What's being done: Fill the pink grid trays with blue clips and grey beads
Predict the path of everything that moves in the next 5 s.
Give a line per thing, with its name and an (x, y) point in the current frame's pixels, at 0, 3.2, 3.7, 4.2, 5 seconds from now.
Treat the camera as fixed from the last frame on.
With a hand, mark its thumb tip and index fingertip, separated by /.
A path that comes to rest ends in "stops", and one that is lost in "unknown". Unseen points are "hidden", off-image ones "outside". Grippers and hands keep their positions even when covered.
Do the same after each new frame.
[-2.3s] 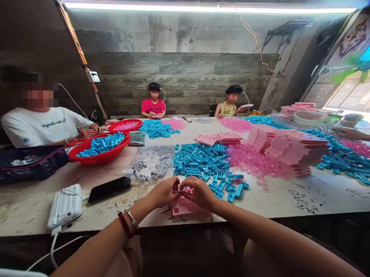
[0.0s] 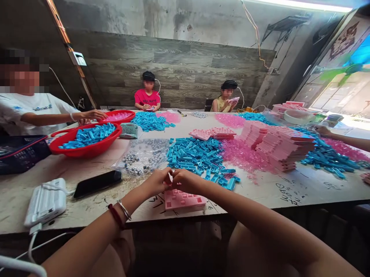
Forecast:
pink grid tray: (184, 198) hidden hidden (180, 190) (181, 188)

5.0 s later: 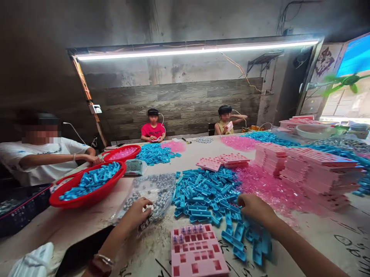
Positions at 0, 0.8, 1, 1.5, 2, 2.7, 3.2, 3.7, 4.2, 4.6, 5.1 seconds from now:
left hand: (149, 210)/(153, 207) (161, 216)/(159, 211) (181, 229)/(184, 221) (188, 237)/(190, 233) (185, 241)/(192, 240) (189, 243)/(195, 240) (184, 239)/(190, 239) (182, 240)/(188, 242) (184, 242)/(183, 245) stops
right hand: (247, 208)/(239, 207) (235, 203)/(234, 202) (235, 204)/(236, 204) (236, 207)/(236, 206) (238, 206)/(237, 204) (208, 235)/(201, 232) (207, 239)/(199, 236) (204, 240)/(198, 238) stops

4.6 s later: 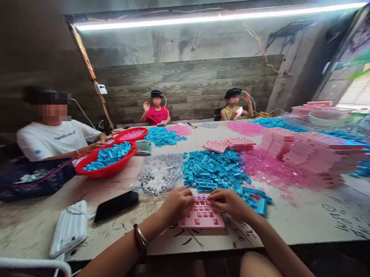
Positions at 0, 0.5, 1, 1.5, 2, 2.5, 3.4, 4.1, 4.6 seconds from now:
pink grid tray: (201, 213) (202, 213) (201, 213) (200, 213) (194, 213) (193, 214) (192, 214) (192, 217) (188, 211)
left hand: (194, 204)/(195, 205) (194, 203)/(194, 206) (194, 204)/(194, 206) (188, 200)/(194, 199) (188, 203)/(192, 198) (189, 201)/(189, 199) (191, 200)/(189, 204) stops
right hand: (211, 203)/(206, 203) (211, 203)/(206, 202) (210, 203)/(206, 202) (213, 203)/(209, 202) (195, 201)/(191, 197) (190, 203)/(189, 200) (190, 201)/(189, 206) (191, 203)/(193, 210) (193, 206)/(189, 206)

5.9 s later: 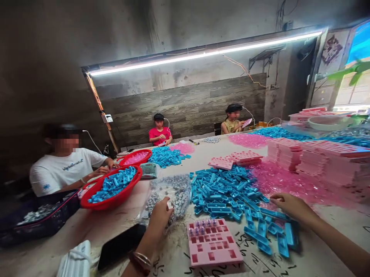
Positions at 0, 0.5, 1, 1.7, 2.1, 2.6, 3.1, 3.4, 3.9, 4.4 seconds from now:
pink grid tray: (212, 243) (212, 243) (212, 243) (211, 243) (205, 247) (202, 244) (201, 244) (200, 244) stops
left hand: (171, 210)/(169, 199) (161, 204)/(164, 199) (173, 206)/(179, 205) (184, 210)/(187, 205) (196, 224)/(201, 223) (198, 229)/(204, 228) (200, 233)/(202, 235) (200, 233)/(199, 237) (198, 230)/(199, 232) (199, 229)/(197, 232)
right hand: (272, 200)/(269, 200) (283, 201)/(275, 199) (248, 228)/(240, 228) (236, 240)/(226, 242) (229, 242)/(214, 244) (226, 241)/(211, 240) (225, 240)/(210, 240) (223, 238)/(206, 232) stops

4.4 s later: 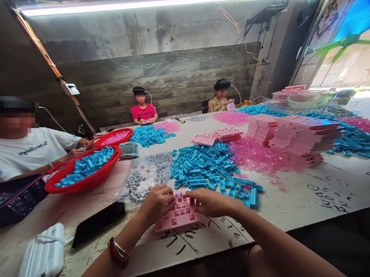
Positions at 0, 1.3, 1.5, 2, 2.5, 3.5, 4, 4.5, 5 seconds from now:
left hand: (176, 201)/(175, 203) (173, 206)/(176, 199) (174, 206)/(176, 198) (174, 203)/(176, 201) (173, 203)/(175, 198) (175, 202)/(175, 202) (172, 203)/(175, 198) (173, 200)/(175, 197) (174, 203)/(177, 191)
right hand: (196, 207)/(182, 201) (180, 201)/(174, 198) (180, 202)/(174, 202) (182, 198)/(176, 195) (181, 202)/(174, 200) (177, 204)/(175, 208) (182, 200)/(176, 197) (179, 203)/(175, 206) (176, 203)/(174, 210)

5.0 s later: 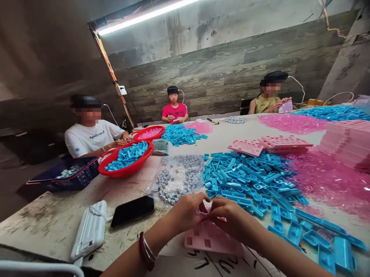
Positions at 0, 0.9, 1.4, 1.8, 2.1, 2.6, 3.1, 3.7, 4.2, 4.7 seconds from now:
right hand: (209, 219)/(207, 227) (211, 217)/(209, 221) (212, 219)/(211, 221) (213, 222)/(211, 222) (214, 219)/(211, 221) (211, 218)/(210, 222) (213, 220)/(206, 220) (213, 220)/(213, 229) (214, 219)/(214, 229) (216, 222)/(217, 231)

